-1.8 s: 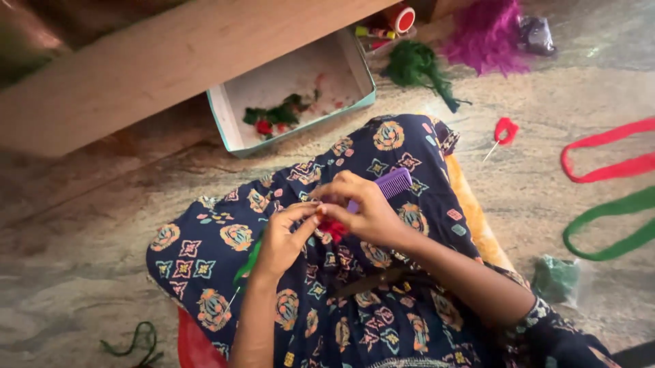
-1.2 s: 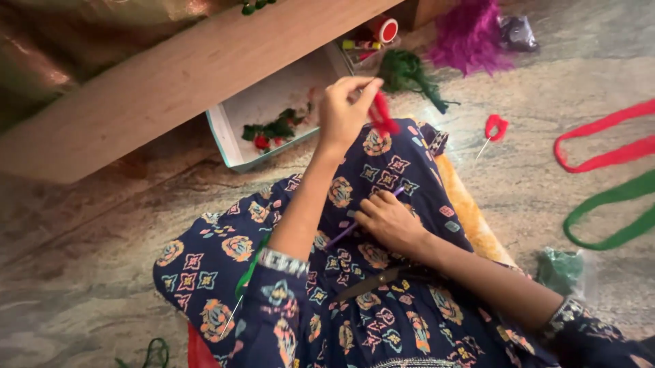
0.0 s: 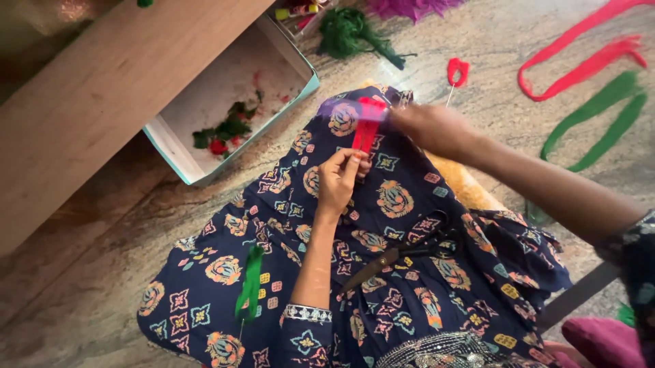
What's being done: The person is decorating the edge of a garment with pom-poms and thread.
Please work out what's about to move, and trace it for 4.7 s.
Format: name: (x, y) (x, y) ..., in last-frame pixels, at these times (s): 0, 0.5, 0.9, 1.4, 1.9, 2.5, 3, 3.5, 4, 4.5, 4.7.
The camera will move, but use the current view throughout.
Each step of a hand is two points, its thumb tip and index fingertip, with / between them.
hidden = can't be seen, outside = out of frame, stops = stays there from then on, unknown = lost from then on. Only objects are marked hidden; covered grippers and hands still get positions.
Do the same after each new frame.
red thread bundle on a needle: (366, 126) (365, 131) (360, 133) (332, 141) (333, 143) (333, 163) (323, 163) (309, 161) (341, 128) (363, 73) (382, 115)
purple comb: (358, 111) (362, 111) (387, 61) (388, 205) (339, 205) (339, 205) (339, 205) (339, 205) (352, 217) (358, 242) (386, 143)
left hand: (356, 154)/(365, 156) (350, 156)/(359, 159) (339, 158)/(348, 160) (300, 137)/(310, 134) (313, 147)/(307, 127) (311, 144)/(313, 129) (314, 156)/(314, 125) (288, 127)/(295, 117) (320, 99)/(325, 95) (355, 83)/(360, 76) (377, 142)/(381, 142)
right hand: (401, 130)/(394, 124) (398, 117)/(402, 114) (411, 98)/(409, 93) (396, 180)/(386, 179) (312, 116)/(314, 111) (297, 115)/(294, 117) (291, 110)/(287, 116) (323, 108)/(324, 101) (374, 203)/(369, 192) (401, 221)/(391, 217) (434, 146)/(428, 146)

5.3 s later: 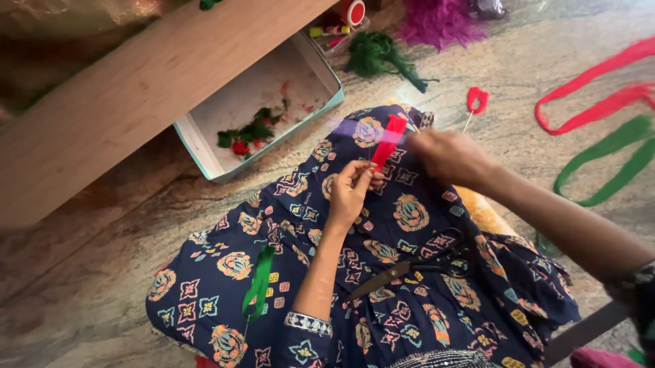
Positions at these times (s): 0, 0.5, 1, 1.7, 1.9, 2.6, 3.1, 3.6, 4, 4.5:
red thread bundle on a needle: (388, 142) (381, 152) (327, 164) (289, 85) (273, 30) (251, 43) (250, 47) (247, 56) stops
purple comb: (370, 133) (384, 91) (187, 119) stops
left hand: (371, 170)/(376, 167) (359, 174)/(364, 171) (296, 151)/(303, 148) (303, 124)/(302, 120) (241, 54)/(237, 58) (192, 4)/(203, 11) (194, 3)/(204, 11) outside/(200, 4) stops
right hand: (422, 146)/(414, 138) (434, 123)/(435, 117) (354, 169)/(353, 164) (257, 9)/outside outside (225, 18)/(223, 16) (222, 15)/(221, 15) stops

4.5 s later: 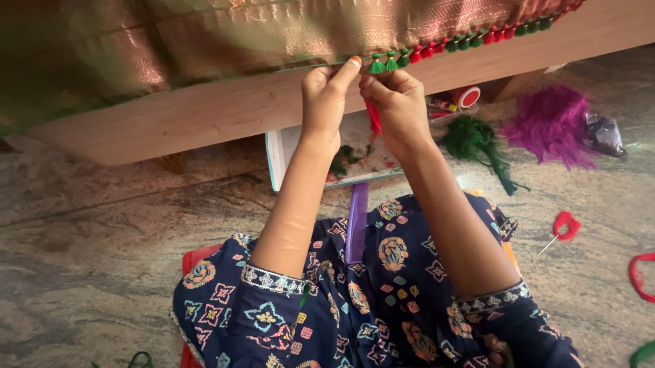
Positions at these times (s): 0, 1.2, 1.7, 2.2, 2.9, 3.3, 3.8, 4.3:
red thread bundle on a needle: (372, 117) (371, 122) (371, 120) (372, 116) (362, 122) (364, 106) (382, 101) (376, 98)
left hand: (353, 59)/(363, 67) (348, 55)/(352, 77) (349, 56)/(354, 74) (348, 56)/(357, 71) (348, 62)/(354, 78) (349, 63)/(353, 68) (381, 62)/(379, 40) (366, 66)/(379, 63)
right hand: (366, 78)/(366, 77) (364, 78)/(362, 73) (363, 78)/(362, 75) (364, 77)/(364, 76) (363, 75)/(363, 71) (371, 64)/(382, 46) (388, 37)/(390, 30) (379, 21)/(377, 18)

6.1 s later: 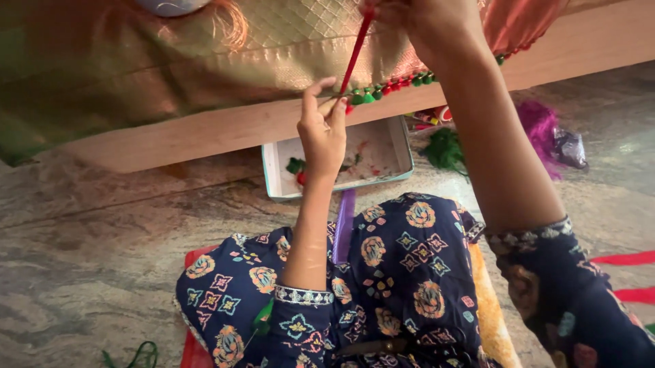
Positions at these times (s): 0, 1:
red thread bundle on a needle: (355, 53) (342, 105)
left hand: (343, 100)/(333, 81) (341, 100)/(329, 110)
right hand: outside/(393, 3) (351, 80)/(343, 97)

